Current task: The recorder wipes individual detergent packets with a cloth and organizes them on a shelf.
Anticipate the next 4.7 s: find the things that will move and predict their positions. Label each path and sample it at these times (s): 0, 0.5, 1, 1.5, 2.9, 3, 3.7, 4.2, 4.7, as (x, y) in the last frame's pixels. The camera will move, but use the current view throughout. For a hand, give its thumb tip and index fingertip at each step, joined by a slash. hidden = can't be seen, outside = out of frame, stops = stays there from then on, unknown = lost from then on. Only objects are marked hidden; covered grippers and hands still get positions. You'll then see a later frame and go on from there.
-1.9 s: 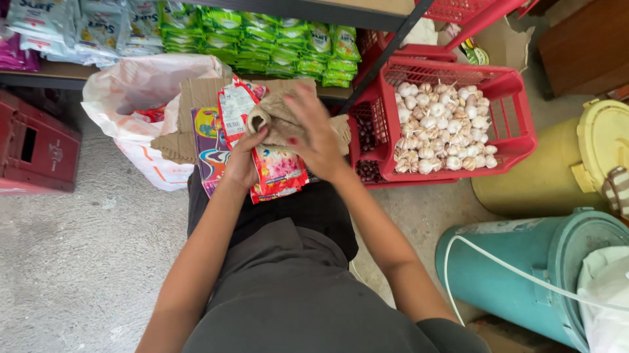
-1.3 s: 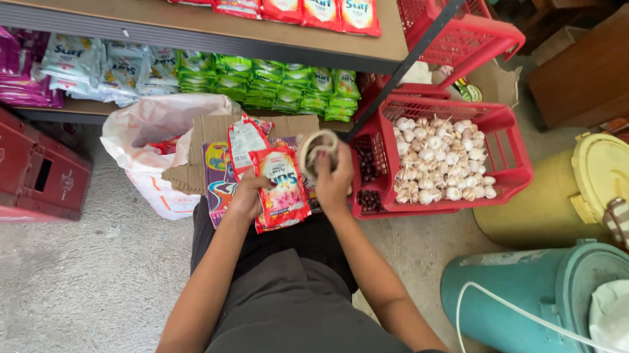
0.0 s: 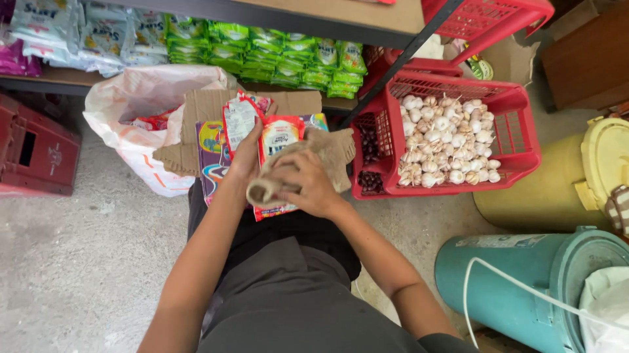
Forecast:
beige cloth: (310, 165) (295, 170) (309, 173) (309, 179) (307, 167) (312, 156) (301, 154) (318, 168) (322, 157)
left hand: (256, 119)/(277, 107) (253, 120)/(272, 105) (248, 120)/(269, 105) (236, 121)/(255, 102) (253, 125)/(272, 117) (254, 126)/(280, 128) (236, 125)/(274, 116) (273, 152)/(280, 129) (277, 149)/(282, 127)
right hand: (279, 185)/(275, 169) (287, 185)/(285, 166) (301, 180)/(306, 159) (305, 180)/(313, 160) (277, 184)/(262, 171) (275, 163)/(267, 144) (267, 163)/(255, 147) (289, 178)/(292, 158) (308, 134)/(316, 117)

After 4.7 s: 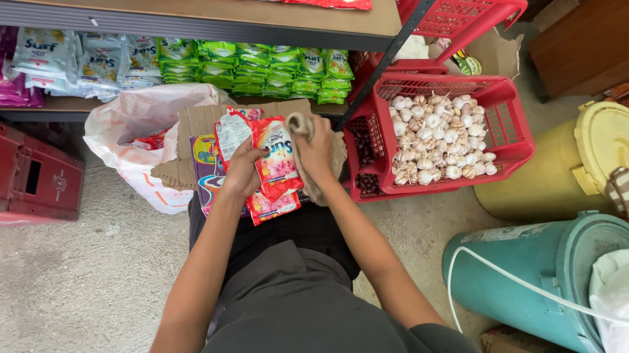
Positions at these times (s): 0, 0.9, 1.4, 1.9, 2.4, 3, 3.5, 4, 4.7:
beige cloth: (313, 157) (318, 155) (324, 158) (325, 159) (326, 157) (323, 161) (332, 158) (312, 158) (316, 149)
red Surf detergent packet strip: (275, 157) (281, 160) (288, 161) (289, 160) (289, 160) (287, 162) (284, 158) (271, 164) (273, 167)
left hand: (268, 151)/(272, 130) (271, 157)/(274, 138) (272, 145)/(277, 141) (270, 142)/(267, 143) (267, 140)/(263, 146) (268, 144)/(266, 131) (260, 139)/(269, 134) (249, 140)/(260, 134) (252, 135)/(263, 126)
right hand: (297, 136)/(304, 119) (312, 131)/(301, 125) (312, 138)/(317, 125) (317, 136)/(321, 125) (318, 136)/(320, 127) (312, 140)/(319, 128) (342, 129)/(337, 128) (264, 169)/(275, 135) (267, 137)/(271, 104)

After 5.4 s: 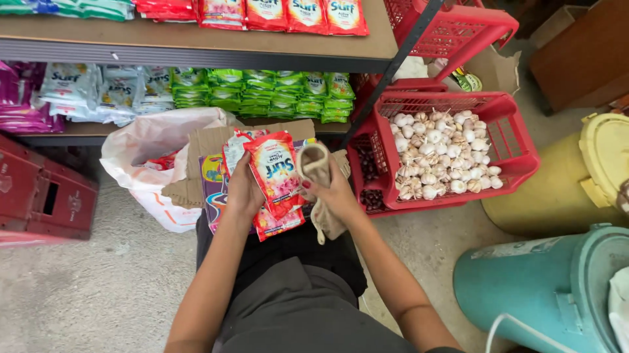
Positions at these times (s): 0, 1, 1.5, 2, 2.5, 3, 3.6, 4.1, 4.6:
beige cloth: (321, 188) (332, 145) (302, 182) (302, 173) (302, 176) (307, 193) (310, 187) (303, 162) (311, 198)
red Surf detergent packet strip: (274, 173) (288, 164) (266, 165) (265, 168) (263, 174) (265, 168) (260, 168) (271, 184) (262, 168)
left hand: (249, 152)/(267, 143) (256, 155)/(296, 150) (237, 159)/(268, 153) (236, 164)/(267, 160) (232, 164)/(258, 155) (231, 159)/(270, 156) (230, 161)/(267, 156) (235, 164)/(263, 151) (228, 160)/(265, 152)
right hand: (305, 184)/(312, 152) (321, 115)/(341, 94) (274, 214)/(270, 190) (271, 190)/(268, 167) (250, 188)/(250, 160) (264, 219)/(261, 188) (270, 204)/(268, 173) (252, 162)/(253, 137) (266, 224)/(260, 192)

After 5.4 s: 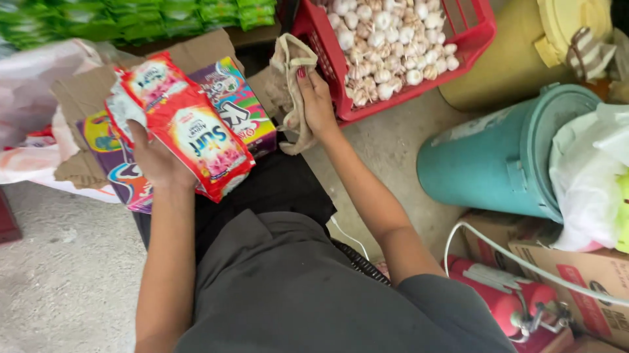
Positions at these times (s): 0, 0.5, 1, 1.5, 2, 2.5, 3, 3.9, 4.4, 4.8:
beige cloth: (291, 93) (255, 124) (253, 120) (284, 127) (268, 102) (257, 121) (258, 138) (239, 121) (243, 123) (253, 125)
red Surf detergent packet strip: (185, 123) (196, 106) (189, 116) (211, 139) (195, 129) (196, 127) (192, 129) (194, 125) (198, 121) (200, 131)
left hand: (127, 121)/(167, 91) (148, 107)/(196, 91) (151, 108)/(191, 94) (154, 100)/(200, 88) (158, 104)/(181, 81) (146, 105)/(173, 85) (130, 109)/(161, 84) (144, 108)/(172, 94) (148, 110)/(172, 97) (145, 114)/(171, 95)
right hand: (296, 74)/(286, 69) (202, 174)/(180, 146) (202, 151)/(178, 117) (240, 108)/(239, 100) (262, 88)/(254, 88) (200, 129)/(190, 104) (216, 166)/(198, 139) (165, 134)/(147, 106) (179, 139)/(154, 118) (170, 110)/(158, 92)

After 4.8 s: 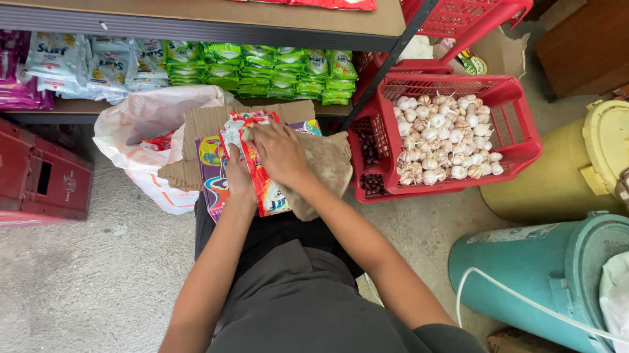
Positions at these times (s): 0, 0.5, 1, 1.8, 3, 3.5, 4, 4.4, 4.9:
beige cloth: (314, 167) (312, 176) (315, 173) (311, 174) (313, 173) (315, 165) (315, 180) (315, 171) (313, 169)
right hand: (257, 142)/(252, 128) (268, 172)/(257, 153) (274, 153)/(269, 142) (267, 169)/(254, 158) (268, 175)/(258, 158) (267, 143)/(263, 130) (270, 179)/(259, 159) (276, 143)/(278, 125) (270, 131)/(269, 112)

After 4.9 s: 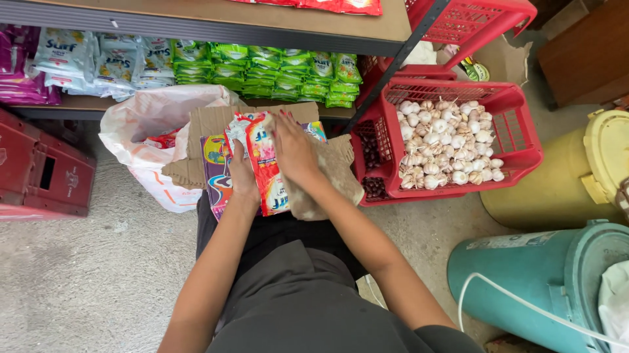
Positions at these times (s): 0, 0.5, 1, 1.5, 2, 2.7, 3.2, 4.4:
beige cloth: (316, 171) (318, 187) (316, 183) (310, 169) (311, 175) (316, 196) (312, 188) (326, 189)
red Surf detergent packet strip: (271, 164) (274, 164) (276, 161) (272, 161) (274, 167) (275, 163) (271, 161) (286, 147)
left hand: (236, 138)/(266, 128) (234, 138)/(261, 128) (237, 135)/(263, 131) (240, 136)/(267, 126) (241, 142)/(266, 133) (236, 141)/(265, 132) (233, 142)/(260, 137) (243, 123)/(284, 126)
right hand: (275, 133)/(274, 114) (268, 171)/(266, 149) (269, 166)/(267, 143) (267, 125)/(269, 116) (255, 146)/(257, 122) (265, 196)/(260, 162) (265, 183)/(255, 153) (332, 146)/(331, 134)

